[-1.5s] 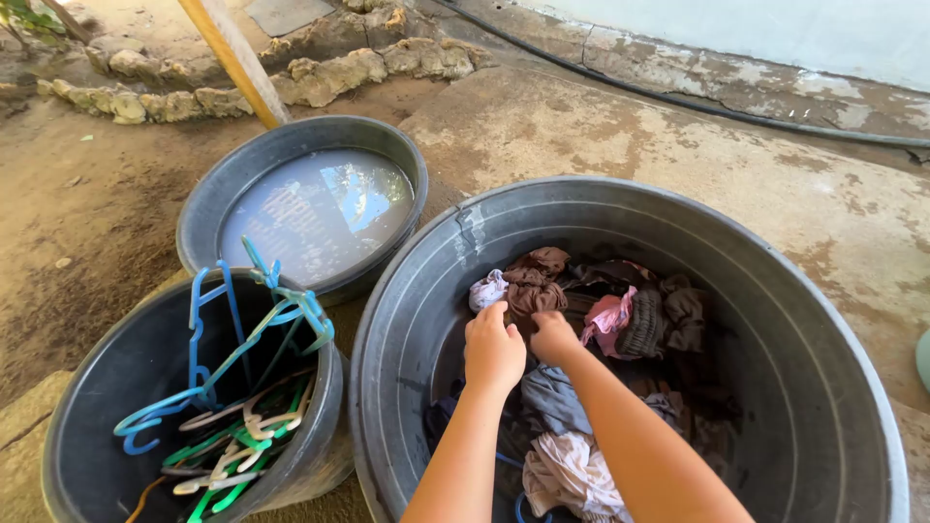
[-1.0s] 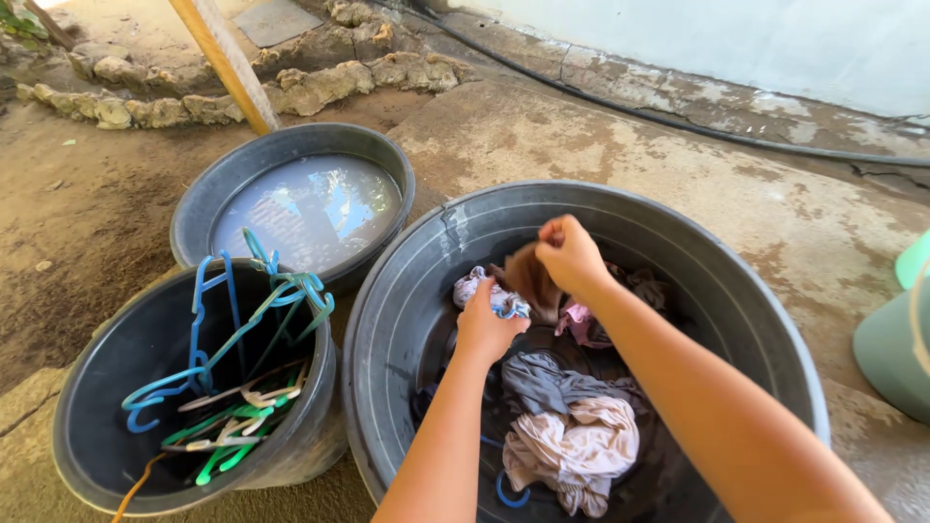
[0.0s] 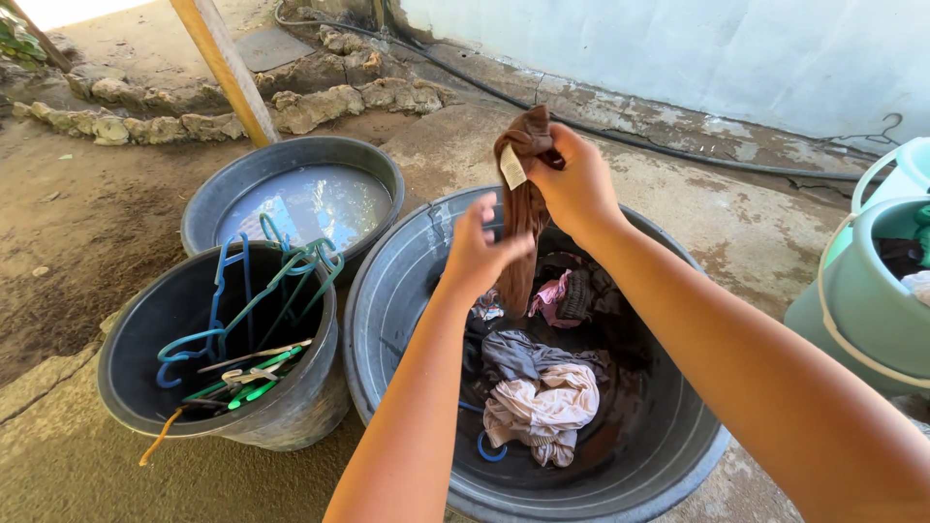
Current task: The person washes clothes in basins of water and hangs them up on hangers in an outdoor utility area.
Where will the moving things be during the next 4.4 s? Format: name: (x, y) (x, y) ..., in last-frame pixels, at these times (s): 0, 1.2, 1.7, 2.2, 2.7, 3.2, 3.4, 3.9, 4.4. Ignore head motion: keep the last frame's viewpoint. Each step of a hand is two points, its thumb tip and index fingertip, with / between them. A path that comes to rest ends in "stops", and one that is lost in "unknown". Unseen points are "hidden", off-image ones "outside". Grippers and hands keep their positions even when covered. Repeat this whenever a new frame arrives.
small brown pants: (522, 196) (516, 267) (505, 249) (468, 281) (487, 264) (461, 271) (460, 273) (463, 284) (468, 289)
left hand: (528, 238)/(492, 199) (530, 212)/(525, 175) (447, 251)/(455, 252) (440, 231)/(486, 236) (474, 235)/(491, 234) (446, 251)/(447, 245) (444, 253)/(443, 245) (442, 254)/(434, 250) (429, 232)/(459, 254)
right hand: (531, 161)/(528, 138) (491, 283)/(510, 224) (526, 249)/(521, 202) (480, 287)/(440, 274) (507, 268)/(483, 243) (486, 271)/(473, 253) (494, 265)/(475, 263) (479, 289)/(464, 289) (474, 318)/(453, 259)

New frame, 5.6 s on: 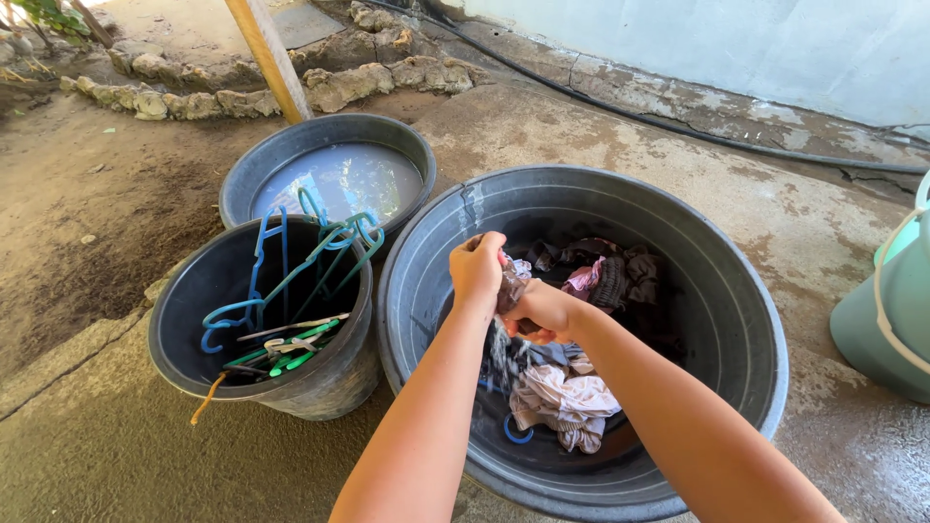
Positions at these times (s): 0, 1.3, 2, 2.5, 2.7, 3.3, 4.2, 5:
small brown pants: (507, 291) (520, 280) (530, 279) (530, 270) (529, 269) (527, 284) (476, 267) (458, 276)
gray-brown plastic hanger: (292, 327) (292, 327) (319, 315) (303, 276) (320, 280) (333, 250) (422, 232) (388, 243)
left hand: (497, 236)/(500, 257) (469, 251)/(463, 250) (296, 320)/(302, 313) (293, 243)/(293, 236) (340, 234)/(343, 219) (416, 154)/(416, 141) (408, 193)/(395, 192) (353, 266)/(332, 270)
right hand: (508, 323)/(512, 324) (526, 268)/(541, 247) (521, 247)/(543, 243) (532, 235)/(553, 232) (529, 237)/(548, 232) (528, 237)/(514, 236) (482, 210)/(475, 221) (460, 226)/(451, 234)

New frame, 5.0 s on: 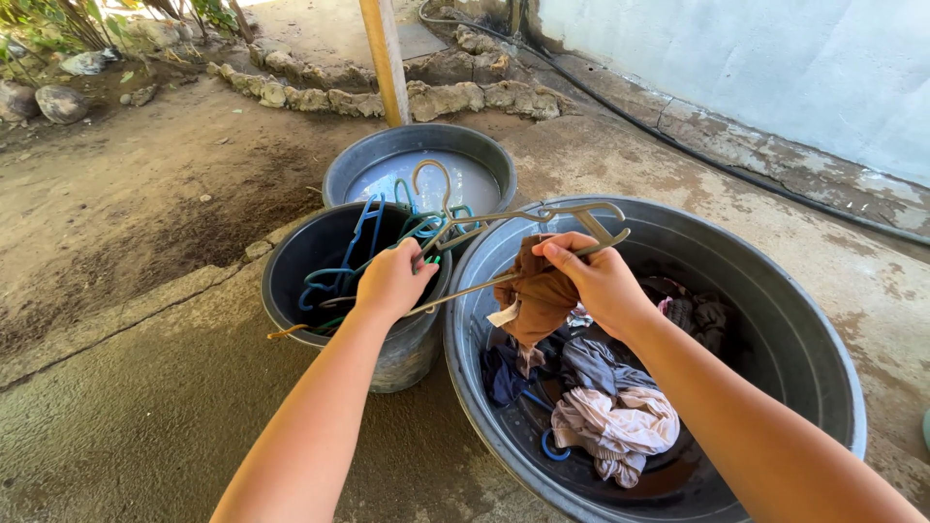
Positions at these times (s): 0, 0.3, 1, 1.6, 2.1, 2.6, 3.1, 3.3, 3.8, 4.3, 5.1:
small brown pants: (541, 293) (584, 286) (635, 314) (640, 314) (639, 267) (586, 221) (606, 180) (651, 156) (685, 82) outside outside
gray-brown plastic hanger: (487, 250) (527, 227) (580, 216) (611, 212) (648, 178) (662, 232) (723, 167) (723, 115) outside outside outside
left hand: (435, 267)/(416, 266) (478, 226)/(457, 225) (536, 223)/(523, 221) (572, 283)/(579, 269) (625, 237)/(620, 218) (603, 151)/(582, 152) (634, 67)/(628, 58) outside (543, 58)/(584, 12) outside outside
right hand: (552, 246)/(540, 252) (598, 231)/(591, 228) (631, 249)/(641, 225) (651, 240)/(647, 248) (668, 213)/(658, 226) (686, 230)/(689, 239) (691, 158)/(687, 187) (676, 111)/(676, 144) (848, 55)/(829, 34) outside outside

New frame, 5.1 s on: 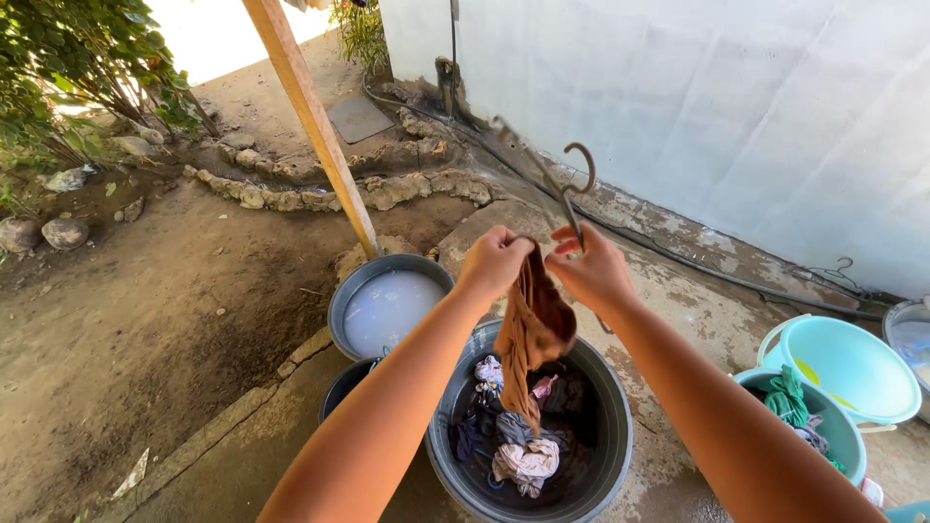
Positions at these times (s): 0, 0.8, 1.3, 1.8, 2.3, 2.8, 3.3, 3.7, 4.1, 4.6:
small brown pants: (532, 323) (496, 317) (531, 324) (482, 359) (504, 339) (506, 339) (493, 333) stops
gray-brown plastic hanger: (564, 211) (561, 241) (602, 272) (601, 280) (568, 289) (553, 267) (576, 251) (562, 245) (505, 273) (483, 286)
left hand: (528, 244)/(520, 253) (432, 281)/(454, 277) (465, 298)/(488, 278) (493, 306)/(483, 262) (521, 301)/(520, 254) (533, 266)/(527, 264) (543, 242)/(537, 233) (517, 238)/(511, 232) (474, 271)/(468, 266) (455, 285)/(452, 281)
right hand: (553, 260)/(560, 239) (562, 254)/(552, 237) (591, 286)/(588, 279) (632, 276)/(629, 277) (592, 295)/(596, 295) (583, 280)/(590, 262) (561, 323)/(541, 298) (564, 332)/(555, 327) (614, 317)/(588, 312) (600, 321)/(593, 313)

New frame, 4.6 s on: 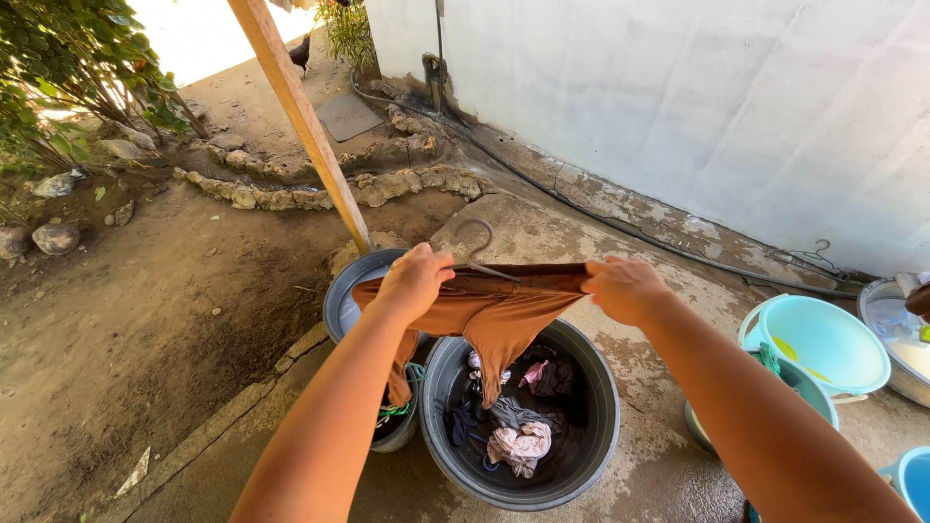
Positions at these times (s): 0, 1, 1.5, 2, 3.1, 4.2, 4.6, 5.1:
small brown pants: (491, 309) (516, 299) (513, 267) (524, 246) (518, 260) (471, 266) (469, 268) (461, 277)
gray-brown plastic hanger: (480, 270) (506, 243) (516, 196) (549, 164) (505, 187) (473, 198) (457, 204) (458, 205)
left hand: (452, 270)/(449, 266) (476, 247)/(475, 240) (400, 235)/(410, 233) (394, 253)/(397, 251) (447, 195)/(430, 170) (430, 204)/(415, 203) (439, 212)/(427, 185) (446, 203)/(443, 202)
right hand: (593, 300)/(587, 293) (555, 248)/(570, 245) (575, 212)/(591, 217) (604, 189)/(615, 195) (573, 201)/(581, 198) (512, 210)/(517, 197) (501, 209)/(506, 206) (500, 198)/(506, 176)

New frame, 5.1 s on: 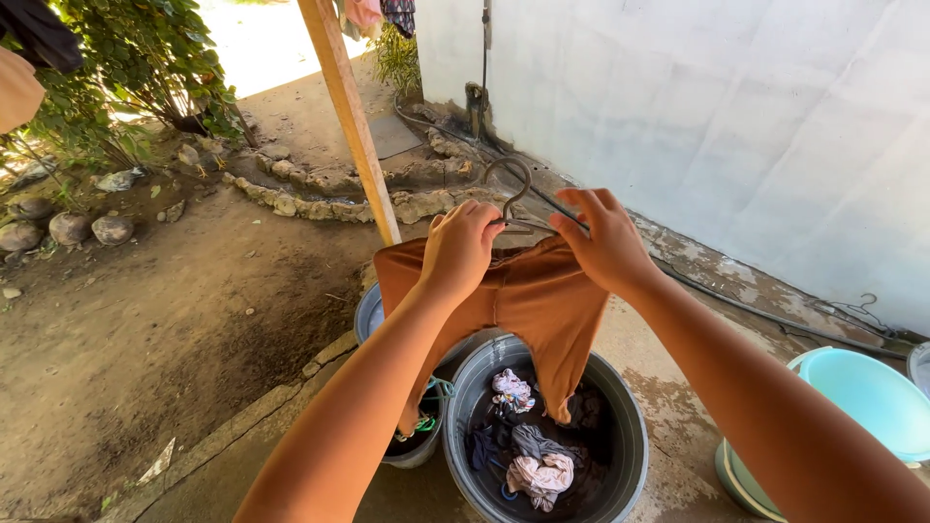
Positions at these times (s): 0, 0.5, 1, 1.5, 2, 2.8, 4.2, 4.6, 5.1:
small brown pants: (509, 295) (506, 287) (511, 283) (544, 280) (570, 292) (623, 310) (840, 397) (864, 433) outside
gray-brown plastic hanger: (511, 225) (509, 221) (516, 216) (552, 204) (593, 213) (665, 235) (913, 321) outside outside
left hand: (500, 223)/(497, 222) (497, 217)/(492, 217) (508, 212)/(502, 210) (543, 201)/(536, 200) (586, 206)/(578, 206) (659, 229)/(651, 225) (905, 314)/(891, 305) outside outside
right hand: (554, 222)/(560, 201) (557, 224)/(564, 204) (572, 234)/(580, 213) (622, 239)/(626, 221) (661, 254)/(663, 214) (703, 268)/(708, 251) outside outside outside

